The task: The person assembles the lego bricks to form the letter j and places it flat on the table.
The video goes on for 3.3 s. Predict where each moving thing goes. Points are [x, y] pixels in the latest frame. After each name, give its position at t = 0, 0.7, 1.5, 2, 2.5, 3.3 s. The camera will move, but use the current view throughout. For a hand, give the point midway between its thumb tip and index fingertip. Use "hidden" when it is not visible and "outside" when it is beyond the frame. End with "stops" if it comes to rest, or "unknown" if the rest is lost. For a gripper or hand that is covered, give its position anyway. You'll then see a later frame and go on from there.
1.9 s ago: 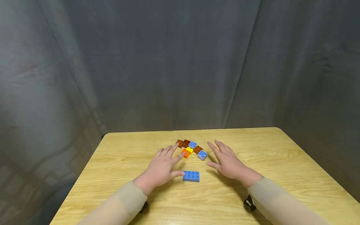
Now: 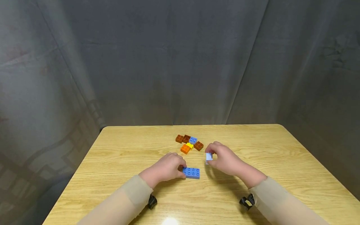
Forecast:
light blue square lego brick: [209, 157] [201, 168] stops
left hand: [188, 176] [188, 176] [188, 175] [189, 175] [188, 175] [187, 150]
right hand: [208, 160] [198, 171] [197, 171] [197, 172] [199, 174] [199, 175]

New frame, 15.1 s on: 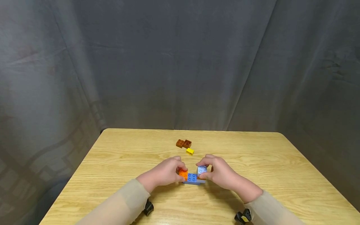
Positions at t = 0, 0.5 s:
right hand: [199, 174] [199, 162]

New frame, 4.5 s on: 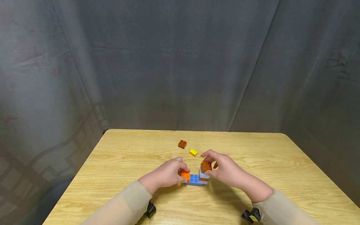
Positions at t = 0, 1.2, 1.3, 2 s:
right hand: [205, 168] [203, 173] [204, 173] [203, 156]

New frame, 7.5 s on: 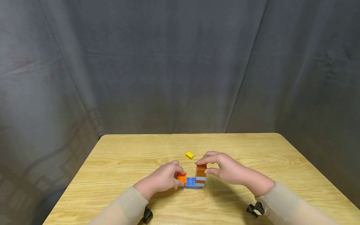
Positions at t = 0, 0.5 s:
right hand: [202, 170] [199, 161]

